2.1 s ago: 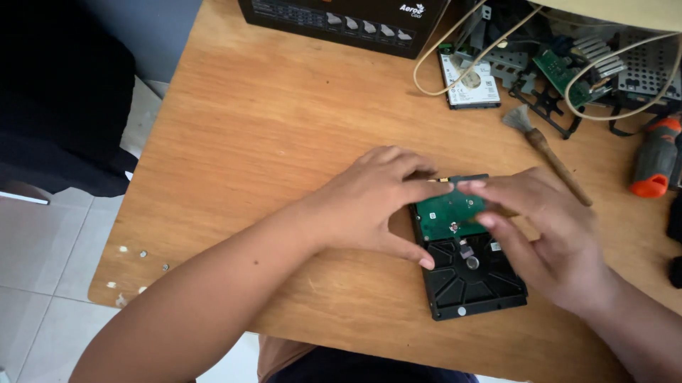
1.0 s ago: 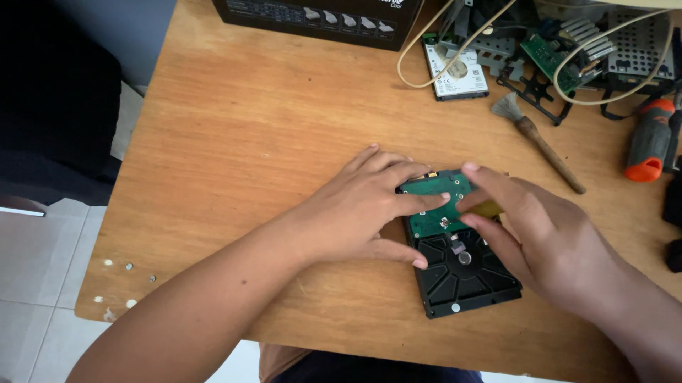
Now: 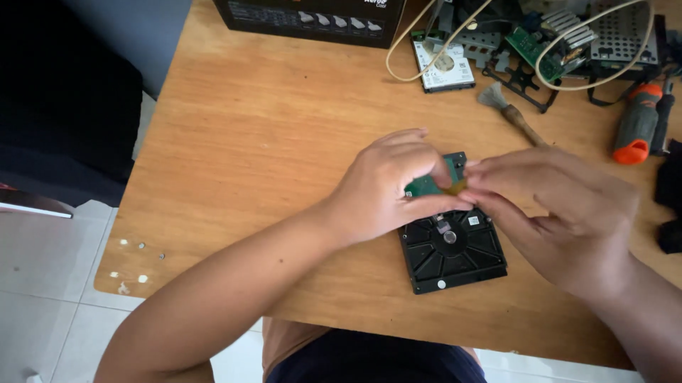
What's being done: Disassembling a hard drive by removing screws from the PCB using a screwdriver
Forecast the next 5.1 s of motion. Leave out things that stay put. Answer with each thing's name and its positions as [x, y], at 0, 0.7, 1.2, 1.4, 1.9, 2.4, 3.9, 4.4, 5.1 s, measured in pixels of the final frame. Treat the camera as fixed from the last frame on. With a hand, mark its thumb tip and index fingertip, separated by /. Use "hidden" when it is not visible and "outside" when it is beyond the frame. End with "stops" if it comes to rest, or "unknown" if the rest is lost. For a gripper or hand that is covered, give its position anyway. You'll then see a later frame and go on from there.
green hard drive circuit board: [428, 186] [427, 191] [428, 189] [427, 188] [428, 186] [424, 182] [443, 189] [434, 189] [431, 186]
small yellow screwdriver: [456, 188] [447, 191] [449, 187] [451, 188] [459, 187] hidden [490, 175] [480, 205] [431, 205]
left hand: [467, 214]/[446, 187] [467, 210]/[453, 192] [464, 205]/[454, 187] [461, 206]/[446, 190] [455, 205]/[445, 187] [416, 141]/[436, 127] [439, 221]/[454, 194] [415, 174]/[423, 143] [413, 192]/[417, 161]
right hand: [470, 200]/[470, 185] [470, 200]/[462, 187] [473, 196]/[458, 180] [458, 209]/[463, 181] [461, 202]/[458, 167] [441, 208]/[432, 196] [485, 166]/[483, 165] [478, 202]/[478, 172] [438, 204]/[438, 193]

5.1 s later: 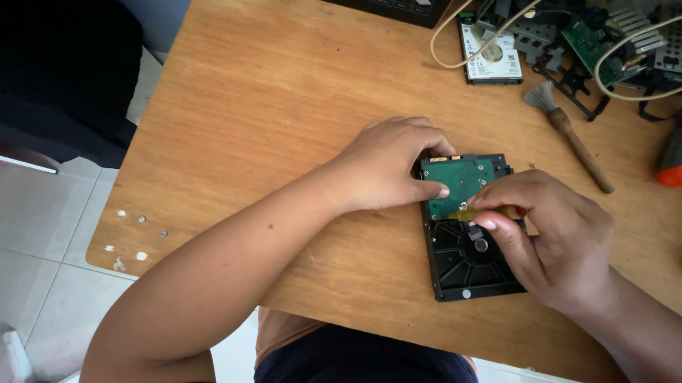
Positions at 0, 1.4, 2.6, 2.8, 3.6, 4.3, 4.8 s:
black hard drive: [474, 231] [486, 238] [489, 240] [484, 240] [504, 225] [504, 225] [488, 223]
green hard drive circuit board: [458, 188] [463, 186] [466, 188] [465, 185] [474, 182] [474, 182] [469, 185]
small yellow screwdriver: [474, 215] [478, 207] [483, 209] [482, 209] [448, 222] hidden hidden
left hand: [444, 194]/[450, 161] [486, 233]/[485, 211] [479, 238]/[473, 208] [478, 236]/[462, 207] [439, 92]/[458, 95] [462, 261]/[469, 125] [475, 287]/[505, 255]
right hand: [484, 216]/[483, 203] [497, 225]/[499, 202] [481, 229]/[491, 193] [471, 232]/[479, 191] [440, 218]/[448, 221] [588, 143]/[568, 125] [533, 202]/[535, 163]

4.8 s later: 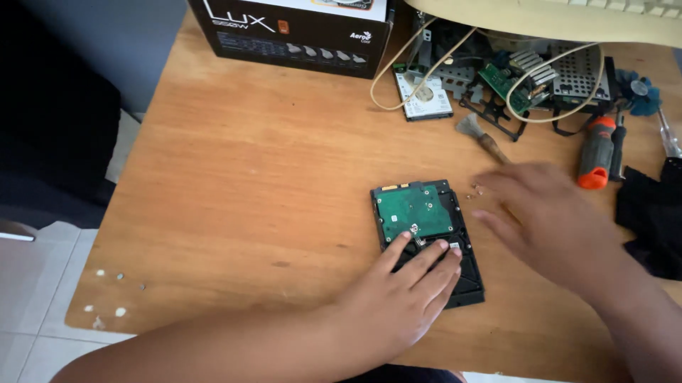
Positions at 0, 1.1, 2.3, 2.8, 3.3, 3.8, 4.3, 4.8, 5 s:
black hard drive: [426, 243] [370, 217] [371, 223] stops
green hard drive circuit board: [411, 211] [399, 204] [369, 153] [375, 150] [385, 158] [386, 166] stops
wooden-handled brush: [493, 149] [493, 149] [430, 211] [455, 143] [426, 213] [440, 197] [417, 222] [413, 179] [398, 239]
left hand: [435, 302]/[458, 269] [391, 246]/[373, 155] [354, 154]/[374, 138] [358, 153]/[370, 156] [364, 159]/[384, 140] [366, 155]/[387, 148] [366, 155]/[375, 163] [366, 157]/[386, 155] [363, 154]/[381, 159]
right hand: [475, 219]/[472, 184] [411, 242]/[403, 172] [472, 210]/[439, 196] [512, 193]/[484, 167] [466, 222]/[464, 217] [461, 227]/[455, 214] [437, 267]/[415, 250] [439, 253]/[415, 235] [434, 273]/[405, 261]

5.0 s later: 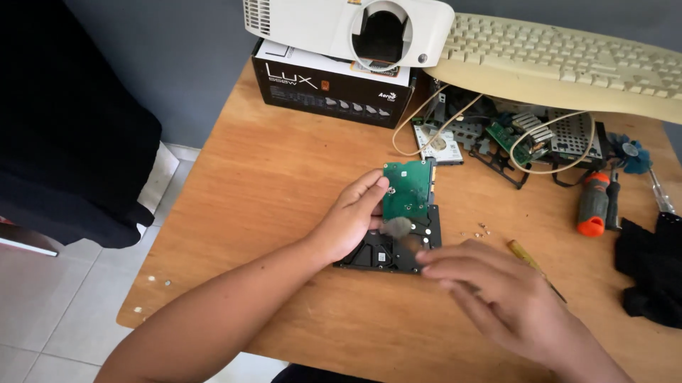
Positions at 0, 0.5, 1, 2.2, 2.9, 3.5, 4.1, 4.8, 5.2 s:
green hard drive circuit board: [408, 191] [405, 193] [401, 191] [430, 215] [412, 195] [410, 191] [411, 191] [406, 195] [408, 203]
wooden-handled brush: [420, 251] [464, 200] [474, 190] hidden [485, 214] [474, 204] [471, 201] [456, 250] [434, 208]
left hand: [390, 182]/[404, 187] [394, 188]/[406, 178] [390, 187]/[400, 180] [410, 224]/[426, 205] [398, 196]/[415, 188] [393, 192]/[411, 178] [394, 192]/[413, 180] [389, 185]/[405, 195] [389, 183]/[407, 197]
right hand: [451, 277]/[427, 266] [488, 235]/[473, 224] [508, 235]/[491, 230] [455, 227]/[456, 202] [532, 232]/[507, 229] [518, 246]/[496, 232] [507, 251]/[484, 235] [498, 255]/[467, 253] [462, 262]/[442, 239]

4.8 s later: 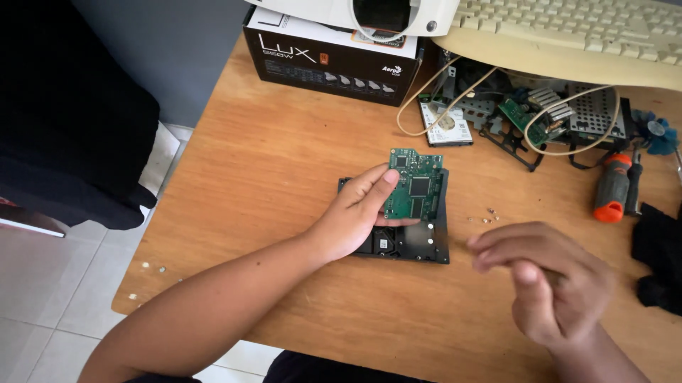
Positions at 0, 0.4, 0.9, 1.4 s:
green hard drive circuit board: [415, 186] [416, 195] [414, 201] [410, 193]
wooden-handled brush: [469, 249] [445, 202] [439, 212] [458, 227]
left hand: [396, 175]/[413, 186] [396, 173]/[415, 188] [392, 170]/[408, 185] [384, 166]/[400, 182]
right hand: [519, 260]/[481, 253] [476, 265]/[454, 238] [473, 269]/[448, 249] [497, 257]/[476, 253]

